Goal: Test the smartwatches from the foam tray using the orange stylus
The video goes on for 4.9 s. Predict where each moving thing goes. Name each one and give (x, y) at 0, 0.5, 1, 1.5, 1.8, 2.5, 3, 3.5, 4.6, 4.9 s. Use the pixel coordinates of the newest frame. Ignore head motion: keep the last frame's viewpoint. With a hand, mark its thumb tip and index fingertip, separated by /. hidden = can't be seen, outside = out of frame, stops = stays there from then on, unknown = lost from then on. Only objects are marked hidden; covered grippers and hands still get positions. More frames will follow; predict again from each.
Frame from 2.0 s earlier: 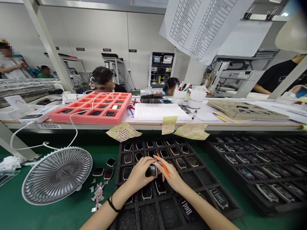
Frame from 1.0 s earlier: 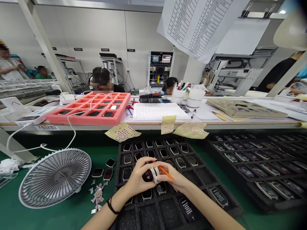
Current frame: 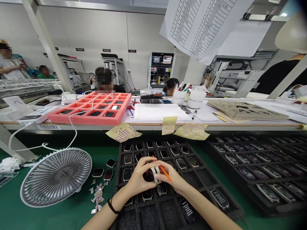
orange stylus: (165, 171) (178, 168) (177, 167) (177, 168) (176, 168) (179, 164) (168, 166) (169, 166) (193, 161) (219, 173)
silver smartwatch: (151, 175) (147, 167) (148, 167) (148, 167) (149, 168) (150, 169) (148, 170) (148, 170) (150, 163) (185, 181)
silver smartwatch: (157, 172) (153, 166) (153, 166) (154, 166) (155, 167) (156, 167) (154, 168) (155, 168) (181, 157) (208, 172)
left hand: (157, 180)/(160, 165) (154, 172)/(154, 158) (155, 174)/(155, 159) (155, 173)/(155, 159) (155, 175)/(156, 159) (156, 175)/(157, 160) (159, 176)/(157, 159) (159, 176)/(156, 159) (151, 167)/(152, 156) (185, 190)/(189, 176)
right hand: (155, 174)/(151, 164) (175, 158)/(166, 168) (174, 157)/(165, 167) (173, 159)/(163, 168) (172, 159)/(161, 170) (172, 157)/(164, 166) (156, 167)/(166, 168) (158, 166)/(168, 168) (181, 156)/(191, 163) (205, 166)/(217, 175)

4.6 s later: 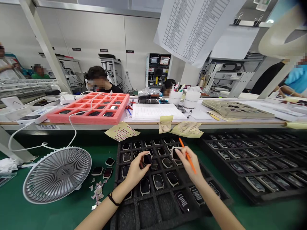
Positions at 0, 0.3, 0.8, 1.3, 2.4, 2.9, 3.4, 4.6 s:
orange stylus: (188, 156) (211, 167) (215, 176) (206, 192) (203, 190) (205, 191) (201, 176) (164, 155)
silver smartwatch: (147, 160) (181, 176) (191, 176) (187, 172) stops
silver smartwatch: (177, 153) (202, 167) (203, 173) (199, 170) stops
purple smartwatch: (182, 201) (182, 201) (182, 201) (182, 201) (189, 201) (164, 168) (151, 160) (147, 159)
silver smartwatch: (197, 195) (197, 195) (197, 195) (197, 195) (198, 197) (200, 196) (189, 179) (155, 155)
left hand: (149, 164)/(150, 153) (180, 183)/(183, 171) (195, 185)/(187, 176) (191, 185)/(183, 182) (186, 193)/(189, 196) (162, 158)/(165, 162) (147, 154)/(150, 154) (146, 156)/(147, 153)
right hand: (177, 152)/(185, 159) (199, 162)/(209, 169) (201, 172)/(213, 180) (198, 185)/(199, 192) (191, 187)/(192, 188) (195, 186)/(197, 193) (189, 169)/(183, 171) (156, 155)/(155, 151)

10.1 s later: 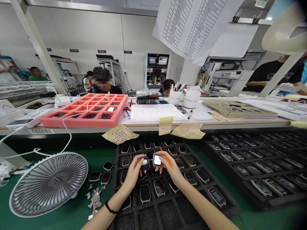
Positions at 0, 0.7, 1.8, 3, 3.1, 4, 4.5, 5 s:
left hand: (144, 158)/(146, 157) (148, 164)/(145, 155) (145, 160)/(145, 156) (148, 164)/(146, 156) (149, 165)/(146, 156) (149, 164)/(147, 158) (149, 163)/(146, 160) (144, 159)/(146, 156)
right hand: (159, 156)/(157, 155) (155, 162)/(155, 153) (154, 162)/(156, 154) (155, 161)/(158, 156) (154, 162)/(158, 155) (154, 163)/(157, 155) (154, 163)/(157, 155) (155, 161)/(157, 155)

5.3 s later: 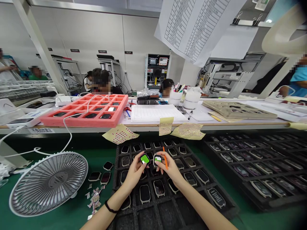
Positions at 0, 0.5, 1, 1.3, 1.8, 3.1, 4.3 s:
orange stylus: (166, 158) (166, 159) (160, 165) (161, 165) (163, 169) (174, 165) (174, 167)
purple smartwatch: (144, 160) (145, 161) (148, 170) stops
silver smartwatch: (158, 160) (157, 161) (155, 166) (153, 169) (154, 170) (152, 166) (153, 168)
left hand: (147, 162)/(145, 152) (150, 169)/(147, 153) (147, 175)/(154, 162) (152, 173)/(153, 160) (153, 176)/(154, 162) (151, 172)/(151, 159) (152, 175)/(152, 161)
right hand: (155, 161)/(157, 155) (157, 159)/(157, 155) (153, 166)/(149, 160) (154, 167)/(150, 160) (155, 172)/(151, 163) (174, 155)/(165, 168) (171, 156)/(163, 172)

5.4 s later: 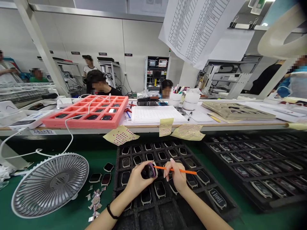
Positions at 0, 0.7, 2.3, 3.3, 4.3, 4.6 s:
orange stylus: (175, 170) (166, 166) (194, 205) (212, 180) (162, 159) (163, 159)
purple smartwatch: (148, 171) (146, 171) outside hidden (128, 226) (128, 226)
silver smartwatch: (155, 170) (152, 168) (148, 223) stops
silver smartwatch: (218, 199) (218, 199) (218, 199) (199, 180) (144, 167) (145, 167)
left hand: (153, 176)/(153, 162) (156, 173)/(153, 160) outside/(135, 211) (164, 208)/(168, 193) (146, 161)/(147, 159) (147, 164)/(147, 159)
right hand: (172, 159)/(166, 176) (155, 168)/(166, 169) (183, 200)/(191, 209) (195, 181)/(211, 187) (154, 157)/(157, 162) (154, 157)/(158, 162)

